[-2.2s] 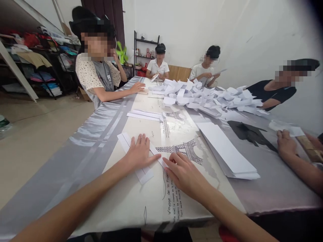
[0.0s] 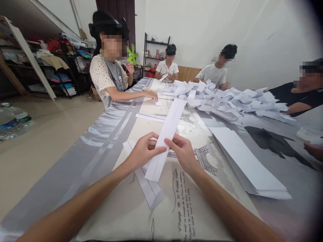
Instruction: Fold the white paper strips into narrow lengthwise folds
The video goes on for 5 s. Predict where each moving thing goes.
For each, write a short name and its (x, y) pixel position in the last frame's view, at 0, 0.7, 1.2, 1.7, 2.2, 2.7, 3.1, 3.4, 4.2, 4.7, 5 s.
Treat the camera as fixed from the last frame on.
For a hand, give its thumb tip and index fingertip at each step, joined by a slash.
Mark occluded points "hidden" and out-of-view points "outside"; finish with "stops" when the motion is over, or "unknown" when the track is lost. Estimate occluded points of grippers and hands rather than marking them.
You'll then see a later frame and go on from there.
white folded paper strip: (166, 138) (170, 164) (164, 170) (161, 170) (161, 170) (162, 170) (161, 166) (161, 167) (161, 164) stops
white folded paper strip with end flap: (143, 175) (144, 174) (149, 167) (148, 166) stops
left hand: (166, 148)/(161, 143) (141, 144)/(139, 148) (151, 147)/(149, 144) (154, 148)/(153, 143) stops
right hand: (167, 140)/(164, 142) (168, 155)/(165, 144) (162, 159)/(158, 153) (160, 158)/(158, 152) (160, 159)/(159, 153) (160, 158)/(159, 151) (166, 208)/(162, 202) (166, 205)/(159, 203) (167, 205)/(157, 197) (172, 194)/(161, 193) (168, 198)/(159, 192)

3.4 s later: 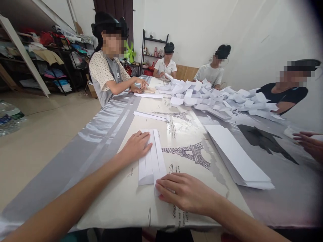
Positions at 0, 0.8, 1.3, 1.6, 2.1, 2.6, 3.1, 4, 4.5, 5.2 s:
white folded paper strip: (158, 161) (158, 159) (158, 157) (157, 157) stops
right hand: (162, 195)/(156, 193) (163, 195)/(154, 188) (168, 186)/(158, 185) (164, 189)/(155, 184) (162, 191)/(157, 189) (160, 186)/(155, 188) (158, 183)/(156, 187) (156, 183)/(156, 185) (158, 182)/(156, 188) (157, 180)/(157, 174)

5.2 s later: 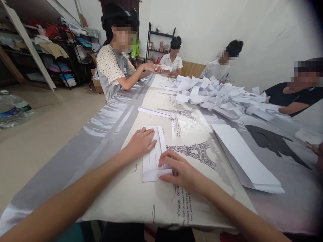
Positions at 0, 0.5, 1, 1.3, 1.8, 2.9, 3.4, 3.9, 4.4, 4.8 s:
white folded paper strip: (161, 151) (161, 152) (162, 152) (162, 152) (161, 150) (145, 138) (146, 140) (146, 141) (150, 144) (155, 186)
left hand: (155, 140)/(155, 134) (155, 140)/(156, 134) (155, 140)/(155, 134) (155, 140)/(156, 134) (155, 136)/(157, 130) (171, 137)/(167, 141) (172, 139)/(170, 144) (175, 137)/(173, 143) (172, 133)/(177, 139) (172, 141)/(177, 146)
right hand: (162, 177)/(161, 171) (171, 186)/(164, 182) (177, 192)/(161, 180) (173, 183)/(163, 180) (171, 173)/(170, 176) (173, 141)/(170, 145) (172, 142)/(168, 146) (172, 142)/(168, 146) (175, 140)/(174, 146) (173, 148)/(173, 155)

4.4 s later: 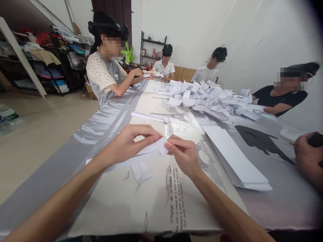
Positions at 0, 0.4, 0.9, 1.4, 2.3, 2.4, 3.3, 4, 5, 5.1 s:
white folded paper strip: (135, 151) (139, 195) (136, 194) (131, 191) (131, 191) (130, 189) (147, 125) (146, 117) stops
white folded paper strip with end flap: (137, 163) (137, 163) (137, 163) (137, 163) (137, 163) (137, 163) (128, 158) (128, 164) (136, 160) (136, 160)
left hand: (160, 138)/(165, 144) (160, 146)/(166, 151) (157, 152)/(161, 154) (158, 147)/(158, 151) (159, 148)/(153, 156) (157, 146)/(153, 154) (141, 138)/(139, 145) (145, 151)/(140, 157) (147, 150)/(141, 157) (150, 148)/(142, 155)
right hand: (165, 145)/(164, 151) (163, 153)/(163, 160) (162, 156)/(161, 161) (162, 153)/(162, 158) (159, 150)/(160, 155) (161, 148)/(161, 154) (167, 125)/(167, 127) (182, 131)/(183, 131) (223, 144)/(222, 151) (217, 140)/(214, 145)

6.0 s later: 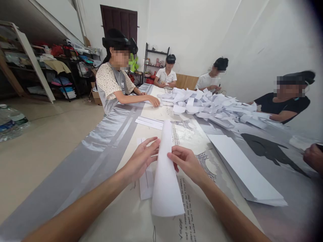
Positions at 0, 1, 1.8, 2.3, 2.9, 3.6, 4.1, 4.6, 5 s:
white folded paper strip with end flap: (146, 172) (146, 172) (146, 172) (146, 172) (146, 172) (148, 163) (147, 165) stops
long white paper sheet: (166, 171) (163, 158) (183, 181) (182, 185) (179, 186) (176, 186) stops
left hand: (159, 140)/(161, 138) (158, 148)/(160, 140) (157, 163)/(164, 163) (161, 167)/(166, 166) (156, 160)/(156, 159) (155, 160)/(154, 163) (152, 146)/(152, 148) stops
right hand: (167, 154)/(168, 158) (178, 162)/(178, 170) (177, 171)/(173, 175) (166, 162)/(158, 152) (166, 163)/(156, 152) stops

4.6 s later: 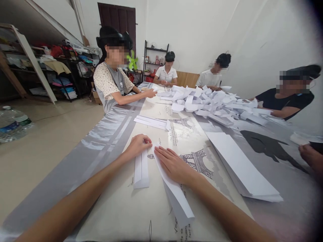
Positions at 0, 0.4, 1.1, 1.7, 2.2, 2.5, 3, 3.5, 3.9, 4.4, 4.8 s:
long white paper sheet: (172, 184) (172, 184) (172, 185) (172, 185) (168, 175) (168, 176) (166, 175) (166, 175) (165, 175) (166, 176) (171, 182)
left hand: (151, 144)/(151, 144) (151, 145)/(151, 146) (149, 143)/(149, 146) (150, 147)/(152, 152) (157, 156)/(154, 154) (163, 163)/(153, 155) (163, 163)/(154, 155) (163, 168)/(155, 153) (162, 166)/(156, 154) (162, 167)/(158, 149) (162, 167)/(159, 149)
right hand: (161, 161)/(152, 151) (161, 162)/(152, 152) (162, 161)/(154, 152) (163, 160)/(153, 153) (174, 204)/(169, 178) (179, 216)/(168, 190) (181, 217)/(166, 190) (182, 219)/(164, 192) (182, 223)/(164, 195) (183, 223)/(163, 195) (181, 192)/(179, 180)

